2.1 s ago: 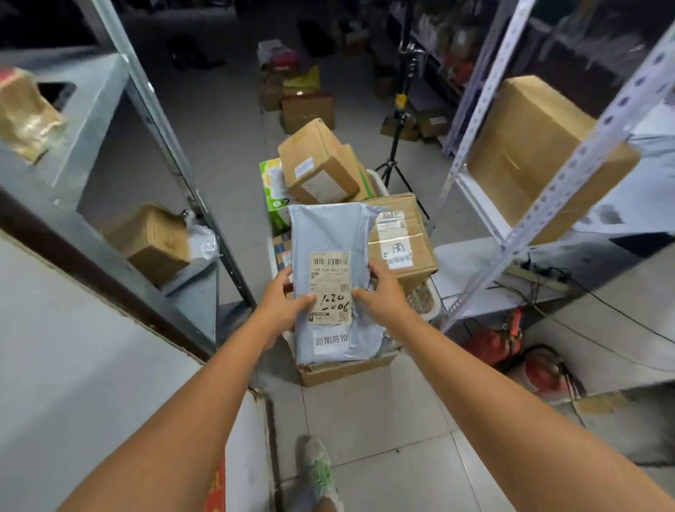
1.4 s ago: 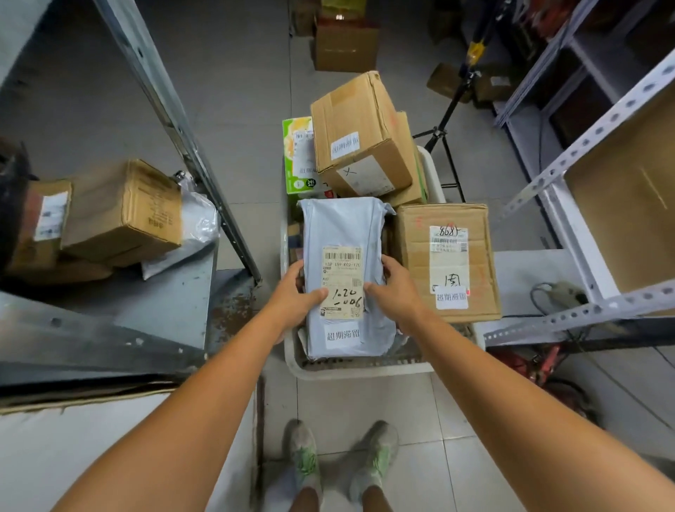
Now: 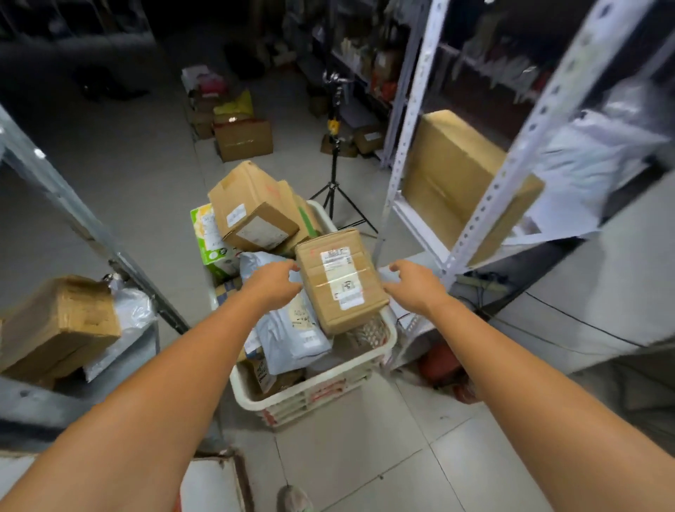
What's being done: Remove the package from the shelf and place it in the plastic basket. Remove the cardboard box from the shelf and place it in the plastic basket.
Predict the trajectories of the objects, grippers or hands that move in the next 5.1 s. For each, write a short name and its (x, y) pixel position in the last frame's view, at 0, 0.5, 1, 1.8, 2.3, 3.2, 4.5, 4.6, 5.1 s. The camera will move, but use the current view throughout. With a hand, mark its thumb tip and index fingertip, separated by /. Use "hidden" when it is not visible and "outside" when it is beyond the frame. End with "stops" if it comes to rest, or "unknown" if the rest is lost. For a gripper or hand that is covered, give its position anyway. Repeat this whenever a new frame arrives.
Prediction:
left hand: (303, 282)/(299, 266) (532, 332)/(520, 311) outside outside outside outside outside outside outside
right hand: (386, 281)/(392, 272) (650, 390)/(653, 376) outside outside outside outside outside outside outside

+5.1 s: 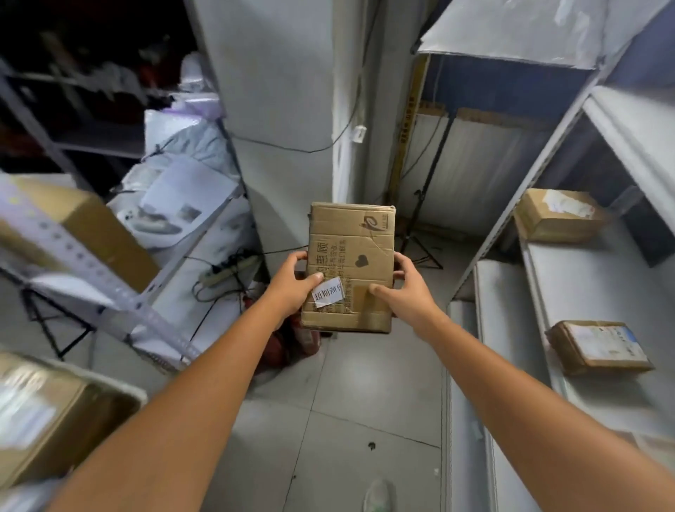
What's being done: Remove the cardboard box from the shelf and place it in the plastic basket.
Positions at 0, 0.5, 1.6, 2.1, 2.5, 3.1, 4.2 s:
cardboard box with heart print: (349, 268) (222, 356) outside outside outside outside outside
left hand: (320, 275)/(312, 258) (190, 384)/(170, 359) outside outside outside outside outside
right hand: (370, 284)/(387, 251) (252, 357)/(258, 314) outside outside outside outside (29, 336)/(49, 306)

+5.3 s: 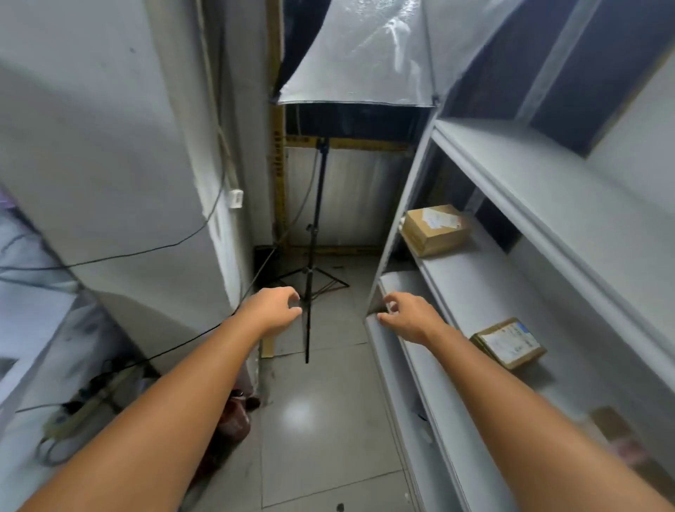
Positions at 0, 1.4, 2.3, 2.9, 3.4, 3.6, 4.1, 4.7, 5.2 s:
cardboard box with slanted shipping label: (435, 229) (435, 229) (431, 231) (417, 243) (370, 248) (351, 268) (277, 347) outside hidden
left hand: (300, 307)/(298, 298) (401, 226)/(396, 220) (416, 224)/(416, 217) (406, 247)/(399, 230) (359, 265)/(341, 242) (339, 291)/(317, 260) (270, 392)/(220, 350) outside unknown
right hand: (378, 313)/(386, 300) (432, 240)/(444, 243) (432, 235)/(444, 237) (426, 253)/(441, 243) (386, 267)/(400, 243) (370, 288)/(383, 257) (303, 374)/(309, 321) outside unknown

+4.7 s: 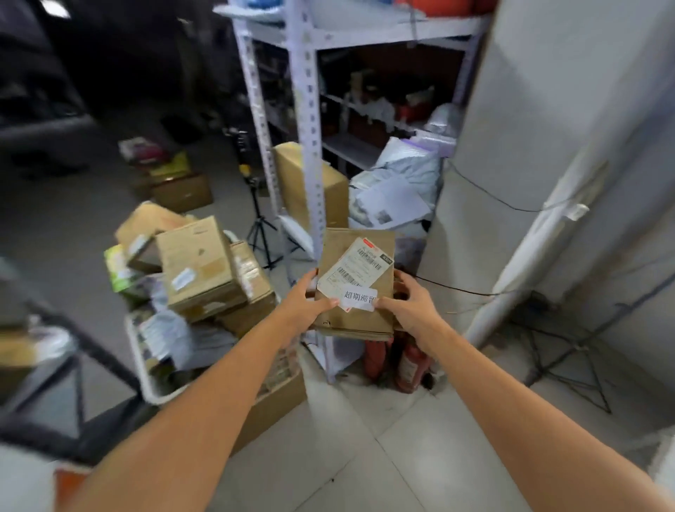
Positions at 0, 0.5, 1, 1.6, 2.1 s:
cardboard box with slanted shipping label: (355, 282) (193, 272) (158, 229) (162, 206) (158, 209)
left hand: (338, 300)/(316, 268) (183, 296)/(160, 270) (151, 252)/(133, 234) (156, 226)/(141, 214) (149, 226)/(139, 217)
right hand: (373, 301)/(386, 271) (219, 285)/(233, 252) (183, 242)/(193, 216) (185, 217)/(199, 198) (182, 213)/(199, 203)

